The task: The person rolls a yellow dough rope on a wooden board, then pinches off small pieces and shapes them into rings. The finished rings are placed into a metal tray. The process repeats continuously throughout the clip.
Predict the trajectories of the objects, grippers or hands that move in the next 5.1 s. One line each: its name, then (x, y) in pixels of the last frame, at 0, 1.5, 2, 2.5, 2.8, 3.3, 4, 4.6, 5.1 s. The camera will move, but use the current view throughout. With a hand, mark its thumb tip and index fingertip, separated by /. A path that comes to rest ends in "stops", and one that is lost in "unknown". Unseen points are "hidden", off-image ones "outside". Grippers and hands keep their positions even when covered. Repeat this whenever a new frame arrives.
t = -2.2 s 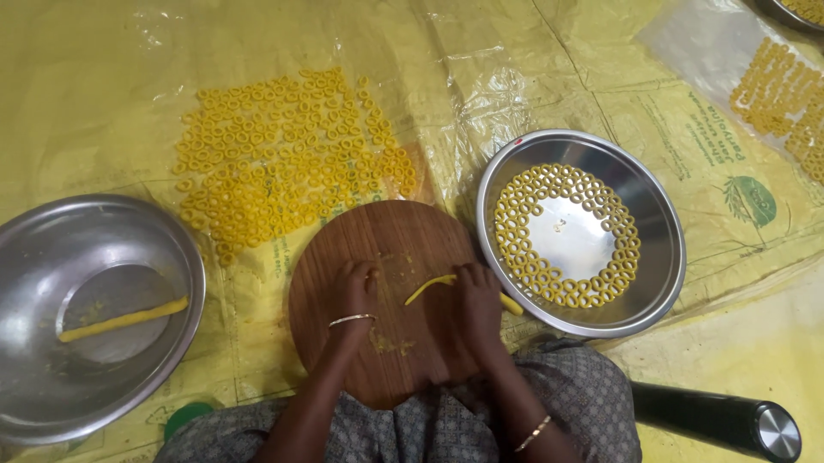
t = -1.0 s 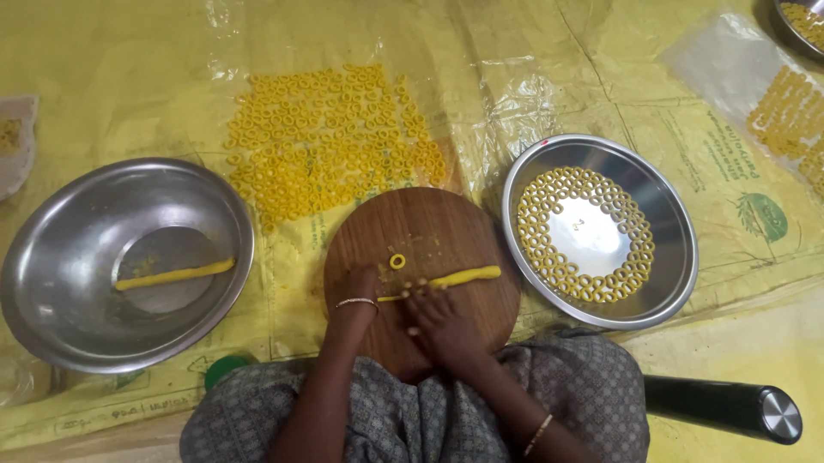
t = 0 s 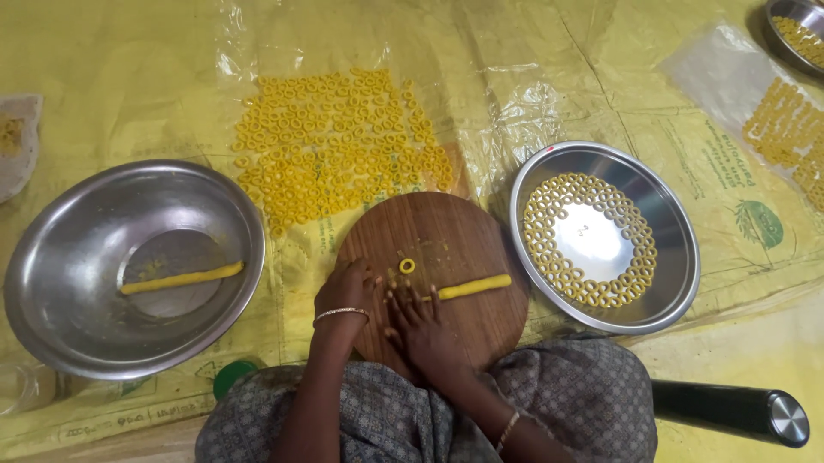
yellow dough rope: (453, 291) (453, 284) (451, 277) (457, 272) (460, 282) (458, 273) (464, 287) (475, 274) (492, 269)
left hand: (374, 276)/(368, 271) (384, 280)/(378, 277) (383, 280)/(379, 278) (382, 284)/(379, 279) (385, 283)/(377, 281) (385, 286)/(379, 284) (382, 290)/(376, 284) (417, 292)/(413, 286) (430, 286)/(426, 289)
right hand: (384, 331)/(390, 291) (421, 323)/(425, 285) (421, 311)/(427, 275) (427, 304)/(433, 269) (432, 310)/(439, 277) (430, 300)/(438, 267) (441, 316)/(447, 282) (479, 296)/(476, 283) (431, 305)/(427, 300)

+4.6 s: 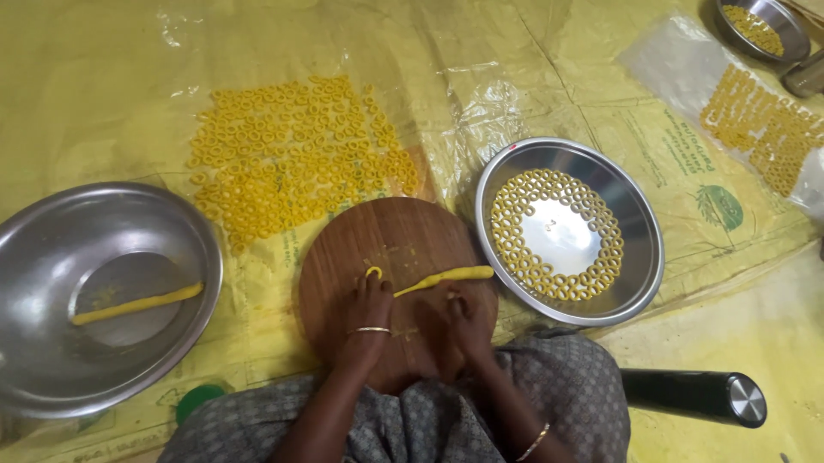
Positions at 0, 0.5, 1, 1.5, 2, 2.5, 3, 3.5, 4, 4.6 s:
yellow dough rope: (440, 277) (460, 269) stops
yellow dough ring: hidden (400, 303) (415, 302) (409, 299) (405, 299) (405, 300) (404, 300) (405, 298) (401, 291) (384, 283)
left hand: (387, 297)/(383, 291) (400, 290)/(397, 293) (407, 287)/(401, 293) (400, 290)/(400, 291) (400, 291)/(400, 290) (398, 291)/(398, 291) (404, 296)/(401, 293) (400, 297)/(397, 289) (399, 295)/(395, 287) (382, 274)/(378, 271)
right hand: (451, 297)/(447, 284) (402, 309)/(398, 305) (422, 306)/(416, 299) (420, 296)/(417, 291) (416, 293)/(409, 289) (415, 298)/(412, 293) (412, 297)/(411, 291) (415, 297)/(412, 277) (412, 303)/(405, 290) (406, 298)/(401, 289)

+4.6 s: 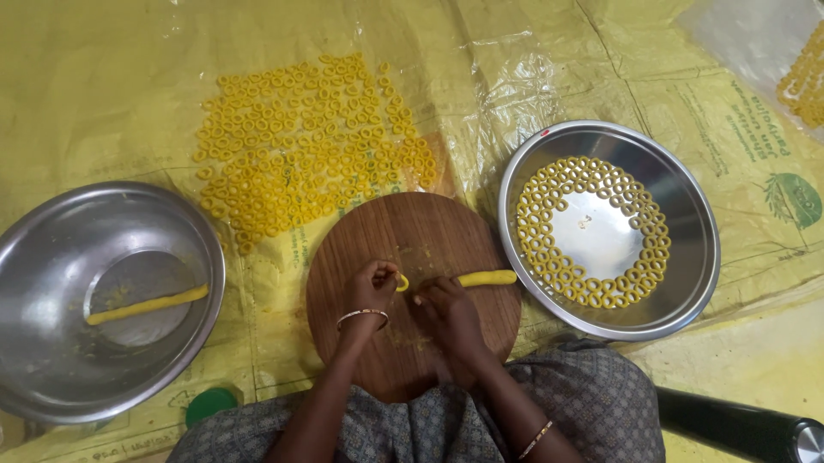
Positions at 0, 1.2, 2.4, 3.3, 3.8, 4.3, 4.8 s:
yellow dough ring: (400, 283) (417, 293) (420, 294) (424, 295) (425, 292) (418, 277) (428, 273)
left hand: (398, 274)/(394, 269) (415, 282)/(416, 284) (413, 283)/(415, 280) (416, 286)/(418, 279) (417, 287)/(418, 275) (411, 278)/(408, 263) (408, 278)/(410, 259)
right hand: (420, 303)/(415, 294) (428, 287)/(422, 283) (433, 285)/(426, 278) (436, 286)/(427, 283) (436, 284)/(428, 282) (443, 281)/(431, 272) (438, 282)/(435, 274)

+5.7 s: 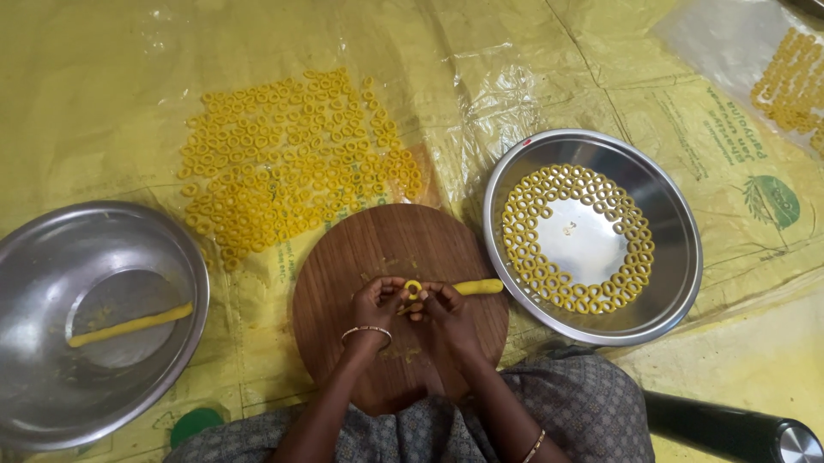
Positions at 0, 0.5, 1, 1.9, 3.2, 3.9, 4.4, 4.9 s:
yellow dough ring: (371, 287) (371, 287) (371, 287) hidden (409, 288) (577, 237) hidden hidden
yellow dough ring: (412, 289) (472, 249) (552, 226) hidden hidden hidden hidden hidden
right hand: (425, 293)/(418, 288) (484, 256)/(487, 250) (559, 229)/(562, 228) (565, 229)/(566, 228) (423, 285)/(418, 277) (586, 236)/(589, 234) (560, 240)/(562, 239) (561, 240)/(563, 240)

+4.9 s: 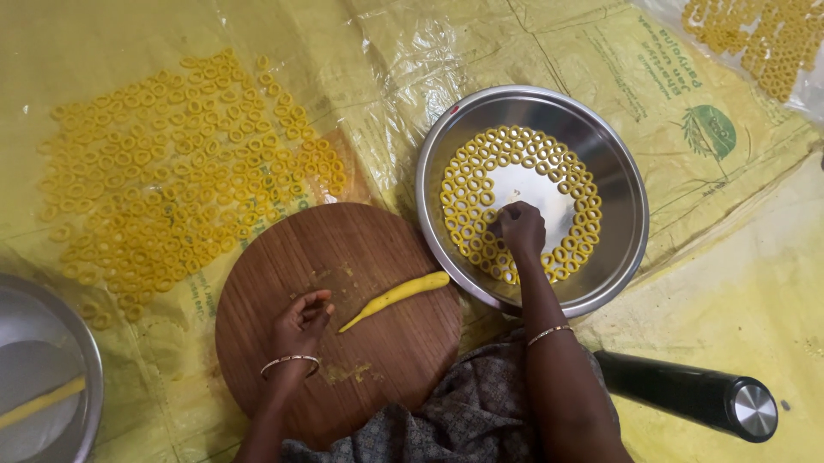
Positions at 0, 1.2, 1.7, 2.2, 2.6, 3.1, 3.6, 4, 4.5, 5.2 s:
yellow dough rope: (393, 296) (360, 313) (332, 328) (336, 346) (327, 337) (324, 347) (327, 340) stops
left hand: (332, 310)/(327, 295) (329, 320)/(321, 310) (292, 338)/(294, 320) (259, 362)/(249, 327) (248, 342)/(238, 327) (252, 335)/(244, 327) (257, 335)/(250, 327) (261, 332)/(253, 325) (266, 330)/(261, 326) (270, 333)/(263, 333)
right hand: (501, 213)/(503, 213) (387, 307)/(375, 287) (387, 320)/(362, 298) (317, 382)/(303, 338) (303, 370)/(290, 329) (303, 392)/(288, 352) (310, 373)/(297, 333) (316, 367)/(305, 326) (311, 368)/(308, 325) (311, 365)/(311, 323)

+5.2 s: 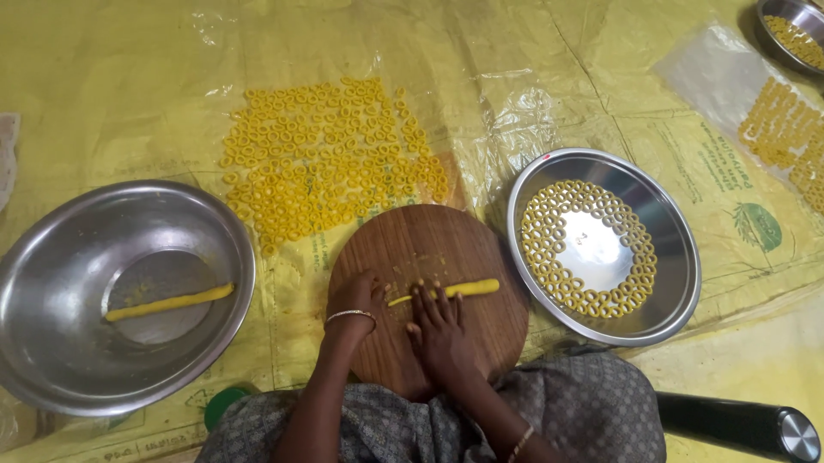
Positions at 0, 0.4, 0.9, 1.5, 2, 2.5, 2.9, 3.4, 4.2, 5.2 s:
yellow dough rope: (448, 292) (452, 294) (452, 293) (454, 296) (455, 295) (457, 291) (453, 278) (457, 278) (463, 297) (460, 282)
right hand: (408, 323)/(416, 289) (414, 327)/(422, 290) (417, 323)/(425, 287) (425, 329)/(431, 292) (428, 326)/(435, 290) (431, 318)/(436, 282) (430, 293)/(434, 260) (433, 294)/(439, 261) (444, 328)/(450, 293) (494, 277)/(489, 263)

